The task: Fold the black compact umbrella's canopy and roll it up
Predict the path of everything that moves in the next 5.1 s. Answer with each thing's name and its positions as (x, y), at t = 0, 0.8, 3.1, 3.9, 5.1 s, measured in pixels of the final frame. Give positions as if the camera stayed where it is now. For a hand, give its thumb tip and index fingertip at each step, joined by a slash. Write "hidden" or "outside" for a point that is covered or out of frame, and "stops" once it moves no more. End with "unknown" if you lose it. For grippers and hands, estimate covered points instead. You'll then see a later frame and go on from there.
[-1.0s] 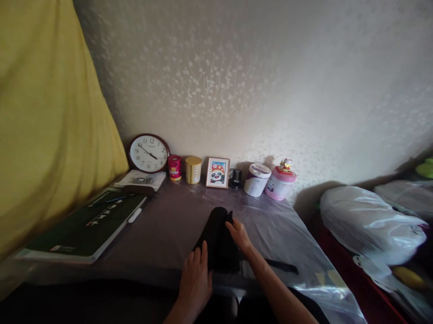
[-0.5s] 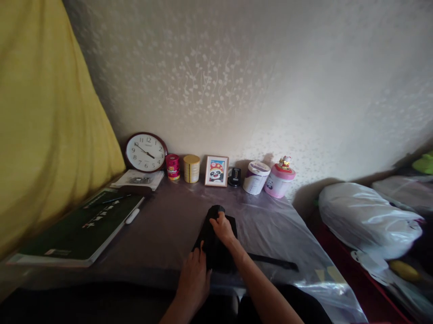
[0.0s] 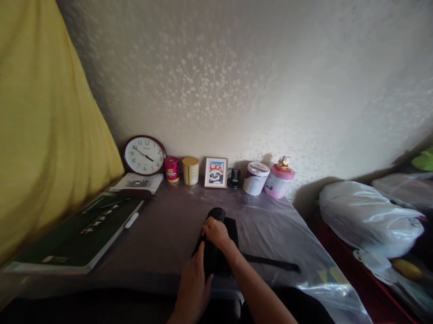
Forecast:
black compact umbrella: (214, 245) (215, 245) (224, 242) (234, 232) (236, 239)
left hand: (204, 272)/(203, 244) (203, 273)/(202, 250) (232, 286)/(225, 271) (241, 272)/(231, 256) (244, 269)/(232, 248)

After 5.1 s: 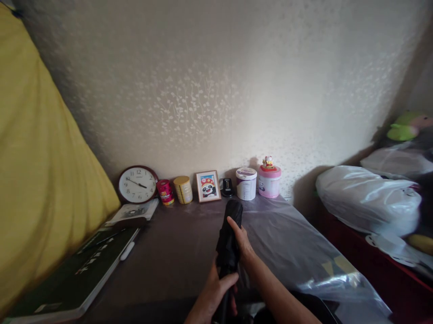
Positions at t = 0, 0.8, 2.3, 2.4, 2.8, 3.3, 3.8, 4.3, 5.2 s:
black compact umbrella: (229, 245) (227, 244) (222, 243) (220, 247) (218, 250) (216, 249) (217, 249) (215, 252) (214, 252)
left hand: (238, 274)/(228, 257) (233, 280)/(216, 251) (223, 269)/(210, 241) (218, 274)/(210, 244) (214, 277)/(211, 249) (212, 276)/(211, 249) (211, 281)/(212, 252) (210, 280)/(204, 254) (199, 294)/(203, 258)
right hand: (227, 218)/(226, 222) (224, 222)/(228, 223) (218, 232)/(222, 230) (218, 239)/(221, 235) (222, 243)/(214, 240) (219, 241)/(218, 244) (212, 246)/(210, 247) (211, 243)/(208, 248) (222, 242)/(216, 249)

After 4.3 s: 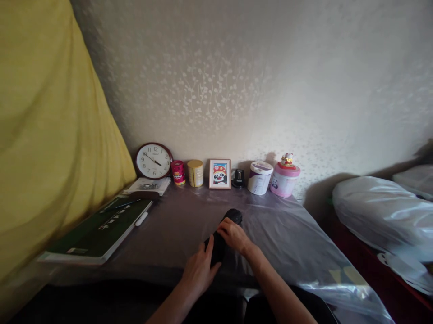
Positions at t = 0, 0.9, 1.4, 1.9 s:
left hand: (216, 261)/(212, 237) (205, 271)/(211, 241) (204, 268)/(213, 239) (194, 250)/(192, 230)
right hand: (220, 229)/(217, 232) (232, 230)/(225, 235) (255, 228)/(250, 229) (268, 231)/(261, 233)

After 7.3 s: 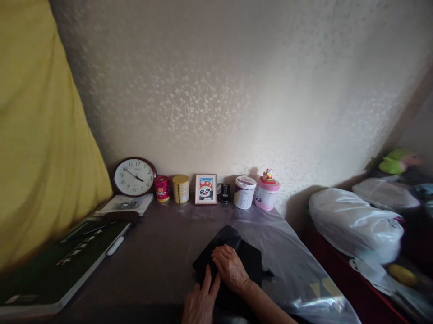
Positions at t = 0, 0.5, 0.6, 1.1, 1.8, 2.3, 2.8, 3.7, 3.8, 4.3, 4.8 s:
left hand: (199, 301)/(220, 270) (201, 303)/(220, 270) (200, 304)/(220, 270) (200, 305)/(219, 268) (206, 296)/(216, 262) (204, 302)/(212, 263) (205, 303)/(213, 268) (202, 294)/(217, 265) (200, 296)/(216, 266) (199, 301)/(217, 266) (205, 295)/(215, 263)
right hand: (215, 257)/(211, 258) (229, 232)/(226, 230) (230, 230)/(228, 228) (252, 232)/(249, 233) (261, 263)/(246, 260) (239, 246)/(232, 245) (212, 239)/(207, 238) (212, 251)/(207, 252) (213, 256)/(209, 256) (226, 229)/(223, 230) (262, 252)/(251, 246)

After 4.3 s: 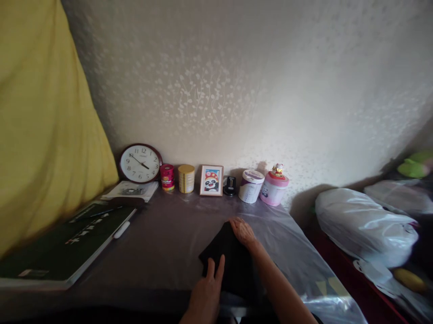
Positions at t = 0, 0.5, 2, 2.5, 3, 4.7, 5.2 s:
black compact umbrella: (228, 257) (231, 257) (228, 257) (227, 254) (226, 255) (236, 249) (230, 259)
left hand: (204, 290)/(223, 258) (210, 285)/(221, 255) (213, 278)/(216, 252) (211, 285)/(212, 261) (213, 290)/(226, 256) (213, 276)/(204, 236) (210, 277)/(203, 245)
right hand: (232, 222)/(228, 222) (268, 248)/(257, 241) (241, 233)/(232, 230) (218, 234)/(213, 233) (217, 235)/(212, 233) unknown

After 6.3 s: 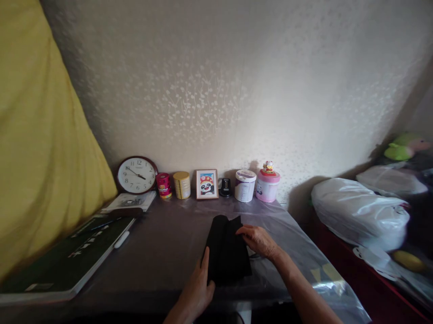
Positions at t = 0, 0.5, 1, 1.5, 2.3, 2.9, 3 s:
left hand: (207, 282)/(206, 247) (208, 287)/(211, 249) (202, 285)/(204, 258) (202, 286)/(217, 253) (202, 295)/(217, 255) (199, 297)/(216, 253) (200, 298)/(216, 252)
right hand: (244, 234)/(235, 234) (218, 224)/(214, 224) (209, 232)/(207, 233) (208, 236)/(205, 234) (215, 233)/(211, 233) (244, 223)/(244, 227) (245, 228)/(245, 233)

